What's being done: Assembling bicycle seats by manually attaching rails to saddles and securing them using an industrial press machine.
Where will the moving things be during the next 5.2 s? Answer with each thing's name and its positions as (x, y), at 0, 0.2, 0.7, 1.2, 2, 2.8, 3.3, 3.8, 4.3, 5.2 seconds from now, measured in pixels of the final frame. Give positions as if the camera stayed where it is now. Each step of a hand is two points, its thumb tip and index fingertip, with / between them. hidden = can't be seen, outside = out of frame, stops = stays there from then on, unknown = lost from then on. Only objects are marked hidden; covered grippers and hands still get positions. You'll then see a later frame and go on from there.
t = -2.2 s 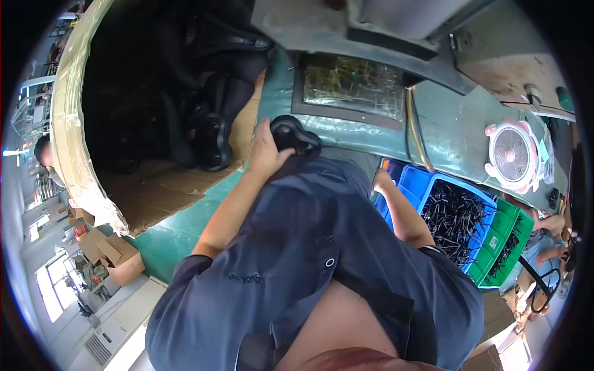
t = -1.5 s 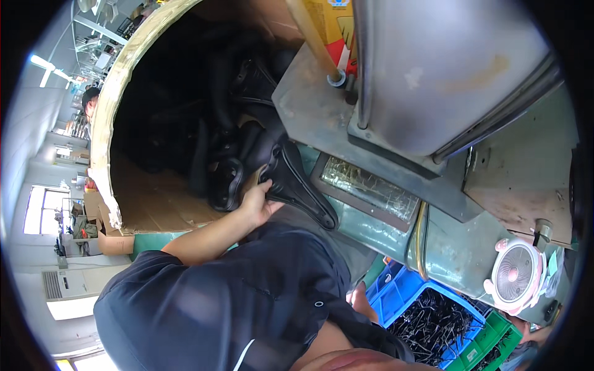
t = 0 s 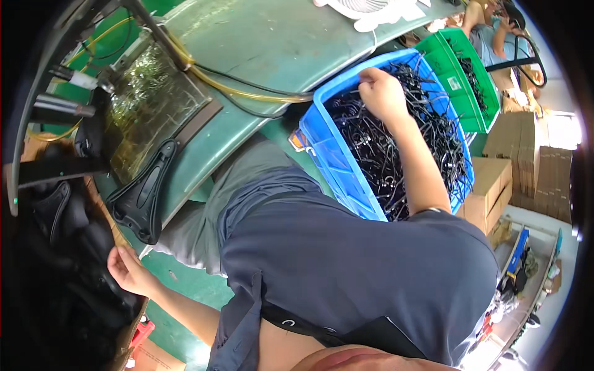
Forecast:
black bicycle saddle: (144, 195) (144, 195) (156, 165) (140, 192) (172, 166) (163, 173) (163, 173) (163, 173) (163, 173) (157, 162)
black bicycle saddle with green sticker: (90, 134) (90, 134) (90, 134) (90, 134) (90, 134) (88, 123) (82, 144) (72, 248) (87, 307) (84, 295)
black metal saddle rail: hidden hidden hidden hidden (364, 57) (266, 38) (279, 36) (281, 41) (271, 35) (212, 139)
left hand: (121, 252)/(117, 248) (117, 205)/(99, 199) (129, 181)/(118, 175) (131, 187)/(155, 174) (146, 154)/(130, 147) (126, 107)/(102, 104) (66, 140)/(59, 145) (89, 272)/(60, 279) (80, 264)/(72, 268) (146, 169)/(118, 174)
right hand: (363, 82)/(360, 76) (374, 111)/(374, 106) (362, 117)/(359, 114) (363, 121)/(363, 115) (371, 66)/(378, 87) (274, 48)/(284, 57) (304, 47)/(299, 40) (291, 36)/(260, 40) (270, 51)/(255, 38) (204, 157)/(170, 134)

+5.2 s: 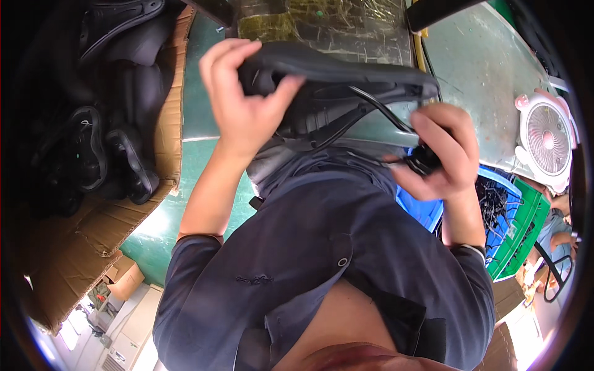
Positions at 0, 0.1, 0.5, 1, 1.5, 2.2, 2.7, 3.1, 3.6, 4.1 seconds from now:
black bicycle saddle: (325, 91) (325, 96) (328, 102) (328, 101) (324, 101) (326, 35) (323, 3) (321, 14) (509, 106) hidden
black metal saddle rail: (420, 158) (398, 142) (368, 123) (363, 125) (348, 121) (321, 3) outside outside (489, 72) hidden
left hand: (296, 79)/(259, 53) (302, 73)/(264, 50) (272, 55)/(283, 47) (265, 53)/(280, 46) (271, 55)/(283, 49) (303, 51)/(291, 45) (312, 3)/(300, 8) (308, 14)/outside (260, 50)/(253, 31) (131, 20)/outside
right hand: (391, 156)/(407, 116) (377, 145)/(376, 102) (352, 130)/(344, 90) (350, 132)/(339, 91) (341, 129)/(325, 96) (340, 47)/(352, 8) (331, 10)/outside (340, 13)/outside (458, 85)/(464, 75) (507, 133)/(518, 124)

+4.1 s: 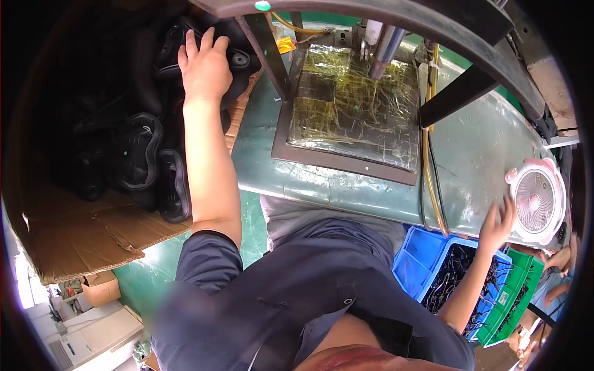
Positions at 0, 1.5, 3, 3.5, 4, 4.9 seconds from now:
black bicycle saddle: (200, 51) (253, 177) (346, 167) (356, 179) (350, 190) (352, 193)
black metal saddle rail: hidden hidden (473, 188) (463, 194) (378, 211) (373, 216)
left hand: (213, 59)/(223, 38) (202, 119)/(242, 91) (323, 140)/(316, 123) (325, 138)/(328, 131) (318, 136)/(328, 135) (321, 137)/(330, 137)
right hand: (496, 207)/(506, 197) (453, 301)/(454, 299) (485, 207)/(481, 204) (442, 193)/(455, 169) (359, 212)/(365, 179) (357, 220)/(362, 187)

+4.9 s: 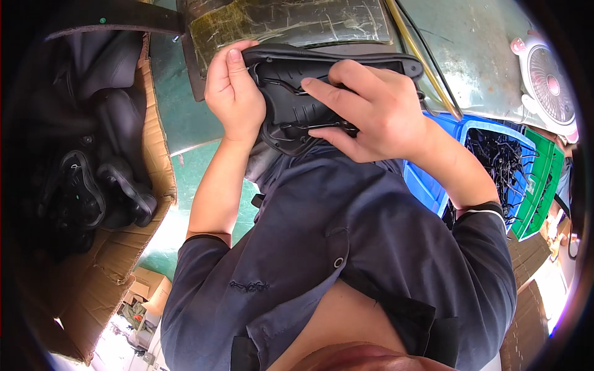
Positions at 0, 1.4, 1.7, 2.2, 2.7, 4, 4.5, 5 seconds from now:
black bicycle saddle: (306, 97) outside outside (284, 12) hidden hidden hidden hidden
black bicycle saddle: hidden hidden hidden hidden hidden (169, 131) (226, 63) (242, 49)
black metal saddle rail: (345, 121) outside outside outside outside hidden hidden hidden
black metal saddle rail: hidden hidden hidden hidden hidden hidden (521, 213) (434, 71)
left hand: (230, 50)/(246, 43) (261, 7)/(251, 10) outside (246, 19)/outside (178, 60)/(143, 36) (111, 140)/(104, 84) (169, 48)/(176, 22) (227, 64)/(170, 51)
right hand: (327, 132)/(310, 87) (288, 4)/outside outside outside (468, 21)/(470, 17) (474, 205)/(477, 207) (510, 210)/(523, 200) (400, 84)/(418, 27)

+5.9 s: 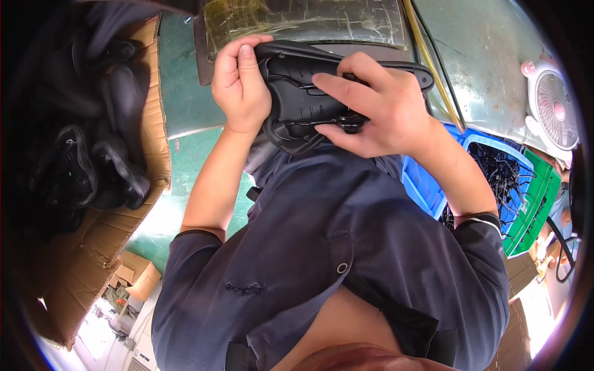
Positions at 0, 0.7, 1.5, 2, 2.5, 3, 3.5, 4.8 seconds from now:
black bicycle saddle with green sticker: (71, 169) (71, 169) (71, 169) (71, 169) (71, 169) (76, 155) (122, 142) (299, 88)
black bicycle saddle: (311, 95) (314, 87) outside outside (487, 88) hidden hidden hidden
black metal saddle rail: (350, 119) (337, 91) outside outside (456, 30) hidden hidden hidden
left hand: (246, 46)/(256, 40) (251, 44)/(261, 39) outside outside (321, 31)/outside (81, 151)/(74, 193) (118, 167)/(132, 113) (252, 104)/(243, 50)
right hand: (331, 123)/(322, 83) (320, 116)/(312, 75) outside outside (430, 50)/(440, 37) unknown

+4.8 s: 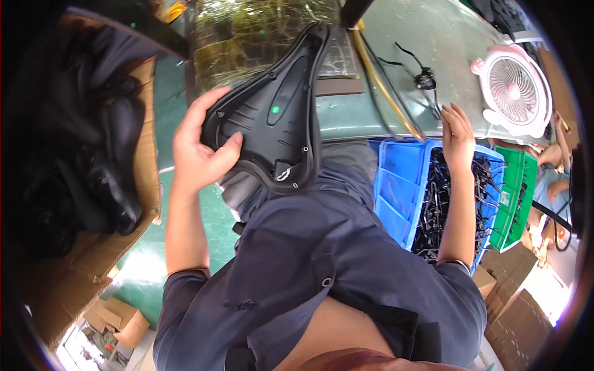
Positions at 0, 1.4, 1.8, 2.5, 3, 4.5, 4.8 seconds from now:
black bicycle saddle with green sticker: (271, 121) (282, 127) (285, 122) (255, 21) (252, 31) hidden hidden
black bicycle saddle: hidden hidden hidden hidden hidden (102, 74) (115, 97)
black metal saddle rail: (424, 80) (318, 135) (308, 124) outside (261, 8) hidden hidden
left hand: (233, 134)/(226, 90) (237, 86)/(246, 76) (244, 94)/(245, 79) (249, 28)/(242, 33) (236, 36)/(218, 23) (134, 96)/(115, 86) (108, 113)/(99, 88)
right hand: (444, 117)/(446, 105) (299, 143)/(291, 108) (295, 137)/(283, 107) (271, 24)/(280, 13) (261, 28)/(291, 7) (480, 183)/(492, 181) (486, 173)/(485, 175)

